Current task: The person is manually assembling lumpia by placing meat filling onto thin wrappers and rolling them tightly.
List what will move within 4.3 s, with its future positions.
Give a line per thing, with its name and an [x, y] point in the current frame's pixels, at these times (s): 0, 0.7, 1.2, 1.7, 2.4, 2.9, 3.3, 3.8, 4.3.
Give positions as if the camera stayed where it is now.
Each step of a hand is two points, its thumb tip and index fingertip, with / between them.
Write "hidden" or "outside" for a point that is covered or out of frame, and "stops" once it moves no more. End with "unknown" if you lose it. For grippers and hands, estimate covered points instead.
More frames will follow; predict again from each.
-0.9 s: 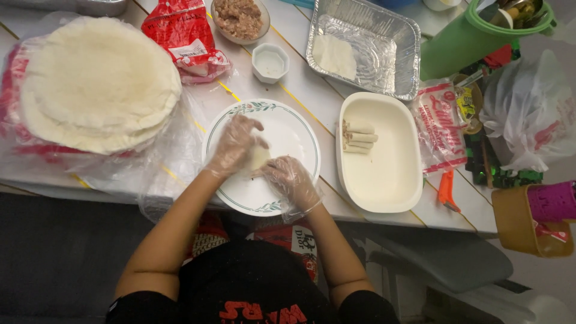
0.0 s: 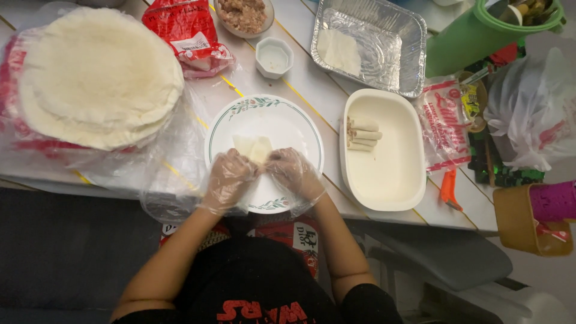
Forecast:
left hand: [260, 169]/[255, 169] [257, 164]/[251, 174] [254, 159]/[250, 170] [254, 162]/[250, 170] [246, 150]/[241, 154] [248, 141]/[243, 136] [244, 167]/[242, 158] [245, 170]/[244, 165] [244, 171]/[243, 164]
right hand: [269, 174]/[266, 171] [262, 171]/[261, 163] [268, 172]/[266, 168] [262, 173]/[262, 169] [256, 172]/[255, 169] [259, 171]/[258, 167] [261, 167]/[260, 164] [252, 169]/[250, 166] [255, 167]/[253, 163]

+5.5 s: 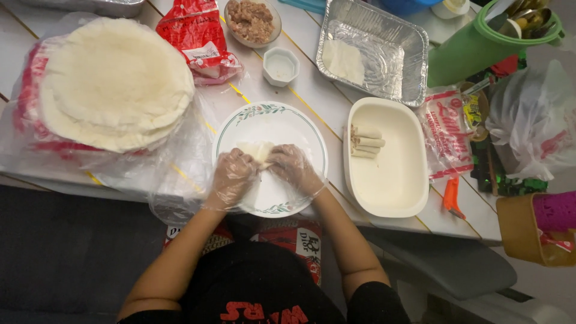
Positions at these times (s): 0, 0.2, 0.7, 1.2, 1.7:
left hand: [266, 178]/[264, 176] [269, 183]/[268, 180] [232, 163]/[237, 161] [254, 166]/[254, 167] [267, 159]/[260, 166]
right hand: [267, 171]/[265, 163] [267, 169]/[265, 161] [267, 157]/[266, 151] [285, 184]/[283, 169] [277, 160]/[282, 157]

